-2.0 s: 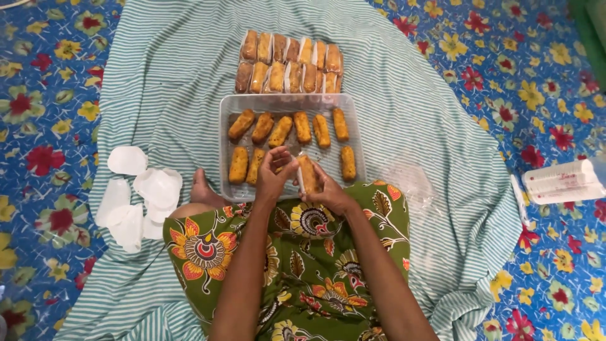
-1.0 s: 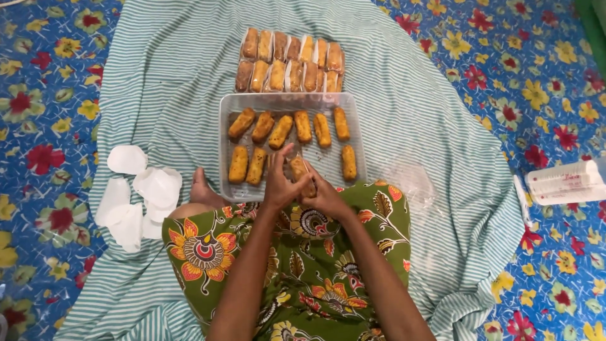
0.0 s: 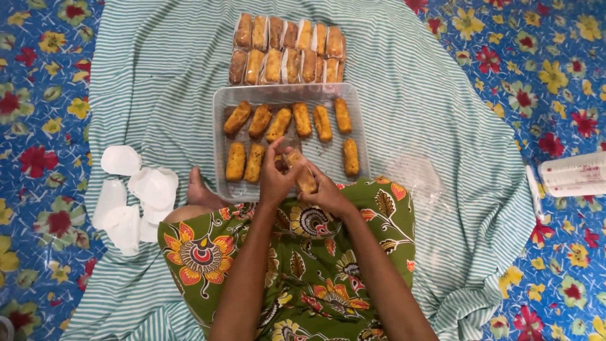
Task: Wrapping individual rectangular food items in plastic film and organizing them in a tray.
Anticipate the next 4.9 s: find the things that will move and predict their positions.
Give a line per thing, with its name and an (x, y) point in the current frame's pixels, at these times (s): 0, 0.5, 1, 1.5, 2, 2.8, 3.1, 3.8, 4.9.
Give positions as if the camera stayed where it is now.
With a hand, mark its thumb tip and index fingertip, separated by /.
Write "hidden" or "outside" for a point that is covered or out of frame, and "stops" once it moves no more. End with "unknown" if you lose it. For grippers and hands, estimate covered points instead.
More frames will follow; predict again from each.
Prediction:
golden cake bar in clear wrap: (302, 172) (303, 173) (310, 172) (310, 170) (311, 166) (309, 165) (305, 171) (307, 177) (318, 155)
left hand: (304, 163)/(283, 137) (284, 154)/(273, 138) (306, 174)/(286, 145) (309, 181)/(287, 145) (312, 175)/(289, 141) (311, 170)/(289, 138) (294, 157)/(280, 140) (288, 160)/(279, 145) (314, 175)/(301, 151)
right hand: (300, 202)/(304, 161) (305, 203)/(304, 166) (308, 196)/(309, 162) (309, 198)/(311, 161) (317, 176)/(308, 150) (320, 164)/(310, 153) (313, 167)/(303, 158) (314, 172)/(303, 166) (324, 165)/(326, 145)

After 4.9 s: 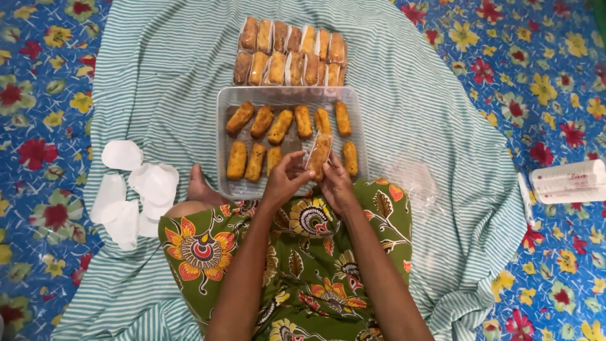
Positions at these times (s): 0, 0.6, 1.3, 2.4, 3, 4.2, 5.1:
golden cake bar in clear wrap: (319, 156) (316, 155) (350, 77) (340, 69) (340, 78) stops
left hand: (314, 175)/(302, 151) (312, 175)/(304, 155) (313, 166)/(308, 152) (315, 163)/(312, 150) (312, 170)/(308, 159) (307, 193)/(305, 193) (307, 190)/(306, 190)
right hand: (324, 166)/(326, 147) (314, 164)/(322, 146) (346, 76)/(354, 64) (336, 73)/(339, 69) (364, 96)/(368, 89) (416, 205)/(422, 197) (410, 198)/(424, 196)

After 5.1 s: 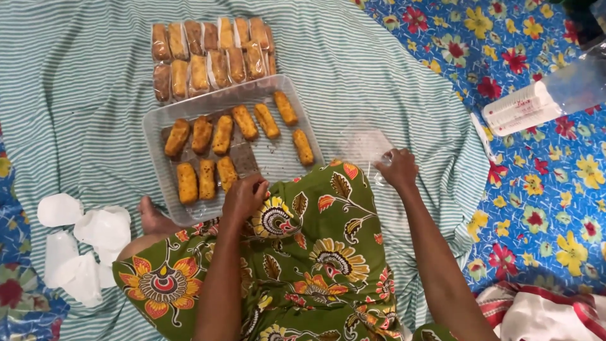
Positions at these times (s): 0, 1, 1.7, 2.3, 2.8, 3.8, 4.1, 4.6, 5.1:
clear plastic film sheet: (367, 152) (384, 149) (398, 116) (272, 159) (266, 156) (261, 157) (266, 170) (265, 188) (267, 189)
left hand: (267, 186)/(267, 186) (266, 185)/(266, 184) (266, 185)/(265, 182) (222, 156)/(233, 150) (232, 158)/(232, 155) (222, 166)/(224, 165) (192, 166)/(228, 177) (247, 165)/(248, 166) (245, 161)/(246, 162)
right hand: (373, 163)/(387, 157) (405, 152)/(407, 153) (427, 140)/(429, 145) (294, 147)/(297, 140) (293, 140)/(295, 130) (290, 145)/(294, 137) (291, 146)/(293, 141) (273, 174)/(273, 168) (271, 170)/(272, 164)

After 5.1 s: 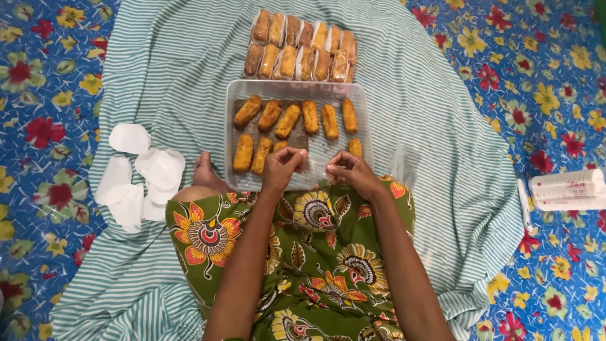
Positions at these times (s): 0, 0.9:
clear plastic film sheet: (316, 185) (330, 141)
right hand: (328, 169)/(330, 164) (357, 143)/(359, 143)

